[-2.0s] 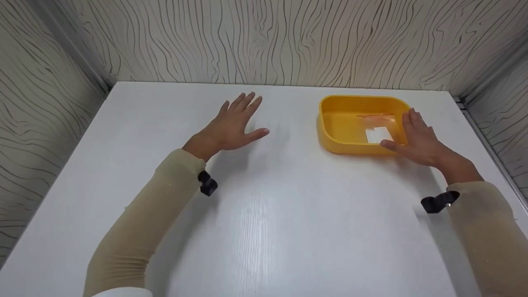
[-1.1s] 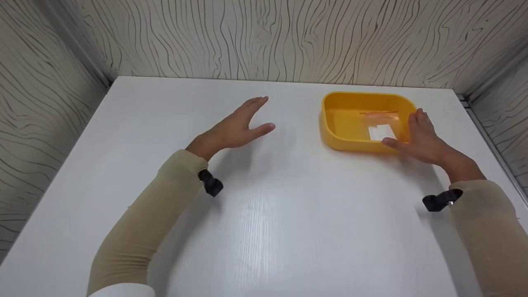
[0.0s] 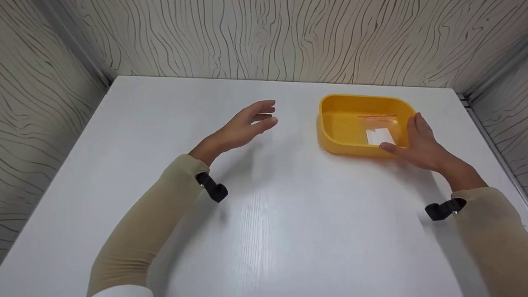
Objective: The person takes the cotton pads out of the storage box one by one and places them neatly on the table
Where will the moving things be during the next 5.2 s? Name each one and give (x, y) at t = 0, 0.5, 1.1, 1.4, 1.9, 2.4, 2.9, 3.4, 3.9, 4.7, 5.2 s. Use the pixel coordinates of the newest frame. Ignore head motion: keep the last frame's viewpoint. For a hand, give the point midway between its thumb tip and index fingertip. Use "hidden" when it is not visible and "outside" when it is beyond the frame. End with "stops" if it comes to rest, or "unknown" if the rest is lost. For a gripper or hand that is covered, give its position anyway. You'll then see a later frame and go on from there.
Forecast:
yellow plastic storage box: (365, 127) (362, 131) (355, 139) (350, 143) stops
left hand: (283, 119) (282, 118) (284, 118) (292, 117) (320, 114) (336, 113) (339, 114) (355, 121) (360, 126) (364, 128) (363, 133)

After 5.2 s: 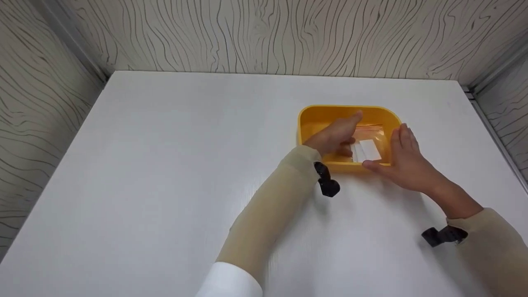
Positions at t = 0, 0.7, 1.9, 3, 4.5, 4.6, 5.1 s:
cotton pad in clear zip bag: (369, 145) (371, 144) (374, 145) (373, 142) (364, 129) (364, 128) (359, 126)
left hand: (364, 127) (370, 122) (381, 143) (376, 145) (366, 128) (365, 127) (361, 126)

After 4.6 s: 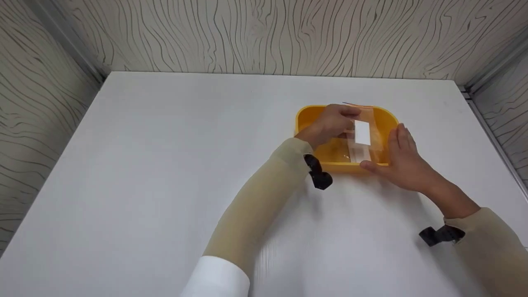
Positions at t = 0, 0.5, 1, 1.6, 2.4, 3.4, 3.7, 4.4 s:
cotton pad in clear zip bag: (361, 128) (356, 126) (348, 123) (339, 123) (314, 123) (281, 124) (271, 125) (250, 127)
left hand: (363, 127) (358, 126) (350, 123) (341, 122) (316, 123) (285, 125) (274, 126) (253, 127)

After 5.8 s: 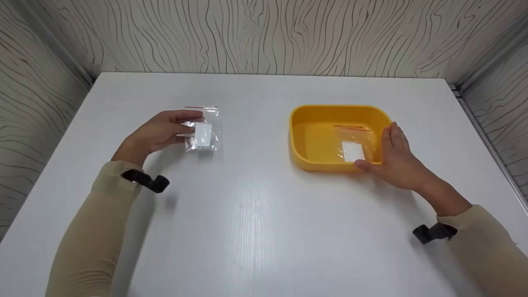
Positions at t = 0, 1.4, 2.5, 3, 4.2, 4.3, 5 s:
cotton pad in clear zip bag: (203, 130) (163, 135) (154, 142) stops
left hand: (205, 130) (167, 135) (159, 143) (154, 139) (140, 124) (140, 122) (151, 116)

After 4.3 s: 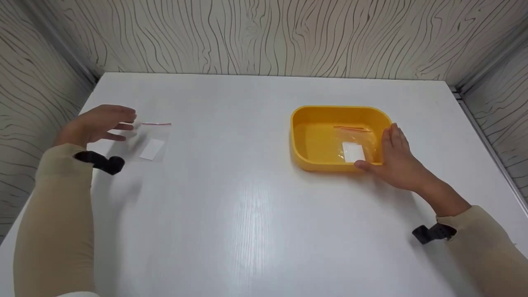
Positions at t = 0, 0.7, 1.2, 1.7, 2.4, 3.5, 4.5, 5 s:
left hand: (143, 121) (153, 115) (163, 117) (173, 121) (183, 122) (203, 122) (222, 120) (232, 117)

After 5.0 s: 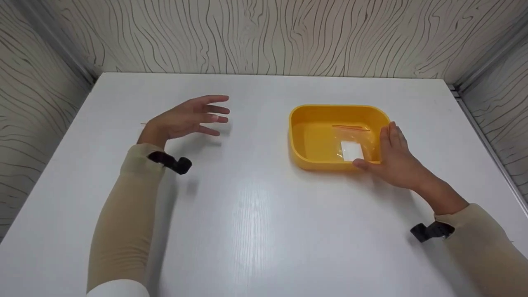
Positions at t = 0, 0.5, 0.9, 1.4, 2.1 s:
left hand: (230, 117) (245, 114) (254, 113) (268, 111) (286, 107)

